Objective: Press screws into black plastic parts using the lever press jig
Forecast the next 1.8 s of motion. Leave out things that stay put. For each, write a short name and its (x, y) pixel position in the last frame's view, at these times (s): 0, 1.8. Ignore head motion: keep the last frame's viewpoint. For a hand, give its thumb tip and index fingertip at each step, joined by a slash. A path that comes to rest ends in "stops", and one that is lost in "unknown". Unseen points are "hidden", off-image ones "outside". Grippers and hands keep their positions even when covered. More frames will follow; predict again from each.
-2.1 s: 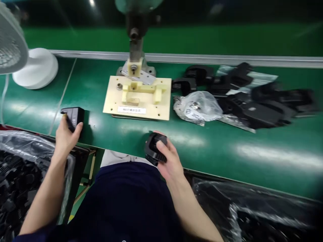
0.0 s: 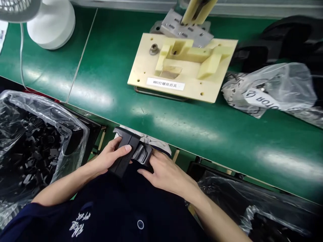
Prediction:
black rectangular plastic housing: (123, 151) (117, 162)
black plastic clamp with knob: (143, 153) (125, 157)
left hand: (132, 144)/(131, 144) (118, 146)/(122, 157)
right hand: (138, 166)/(135, 154) (136, 156)/(136, 159)

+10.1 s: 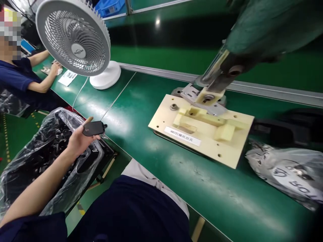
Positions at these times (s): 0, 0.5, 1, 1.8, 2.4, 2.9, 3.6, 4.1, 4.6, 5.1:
black plastic C-shaped clamp: (94, 128) (119, 129) (120, 129) (142, 160) (179, 182) (174, 177) (235, 223) (207, 219) (201, 210) (200, 209)
black knob screw: hidden hidden (200, 217) (154, 180) (193, 195) hidden hidden hidden hidden hidden
left hand: (81, 123)/(94, 117) (122, 135)/(115, 115) (123, 125)/(121, 115) (142, 161)/(132, 151) (157, 197)/(151, 172) (166, 179)/(180, 167) (292, 205)/outside outside outside outside

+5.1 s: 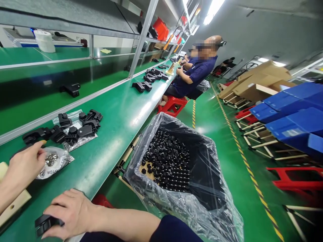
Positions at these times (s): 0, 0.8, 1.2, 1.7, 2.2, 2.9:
black plastic C-shaped clamp: (48, 223) (46, 210) (39, 217) outside outside outside
left hand: (43, 150)/(47, 145) (31, 151)/(23, 148) outside outside outside outside
right hand: outside/(44, 210) (37, 217)/(38, 202) (31, 227)/(28, 210) outside outside outside

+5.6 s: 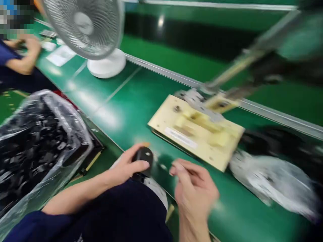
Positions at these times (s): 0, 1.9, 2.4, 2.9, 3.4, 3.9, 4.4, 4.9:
black plastic C-shaped clamp: (143, 160) (216, 129) (208, 125) (205, 133) stops
small metal retaining clip: (173, 165) hidden hidden hidden (184, 170) (187, 183) (175, 182) (170, 182)
left hand: (151, 163)/(151, 148) (199, 129)/(208, 120) (197, 123)/(205, 118) (139, 147)/(148, 144) (143, 151)/(149, 146) (153, 162)/(157, 158) (174, 181)/(171, 169) (170, 180)/(168, 167)
right hand: (179, 166)/(180, 165) (219, 148)/(230, 130) (173, 108)/(166, 101) (199, 168)/(197, 168) (187, 171)/(183, 171) (190, 178)/(195, 181) (180, 184)/(187, 172) (172, 186)/(185, 175)

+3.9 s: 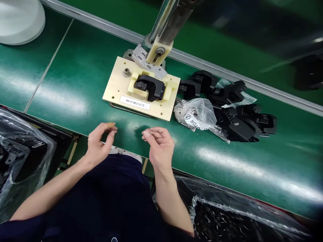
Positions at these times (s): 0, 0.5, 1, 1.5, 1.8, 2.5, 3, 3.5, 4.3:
small metal retaining clip: (143, 135) (132, 140) (126, 143) (127, 145) (125, 148) (128, 140) (150, 64) (151, 64) (154, 64)
left hand: (113, 131)/(116, 126) (130, 140)/(127, 130) (127, 141)/(123, 130) (124, 144)/(123, 127) (121, 148)/(121, 131) (120, 136)/(124, 118) (147, 65)/(149, 39) (154, 60)/(154, 29) (154, 63)/(151, 30)
right hand: (144, 131)/(149, 131) (136, 139)/(140, 127) (130, 144)/(134, 132) (129, 144)/(127, 146) (128, 147)/(126, 150) (131, 132)/(129, 136) (150, 67)/(145, 72) (154, 64)/(149, 70) (155, 62)/(156, 69)

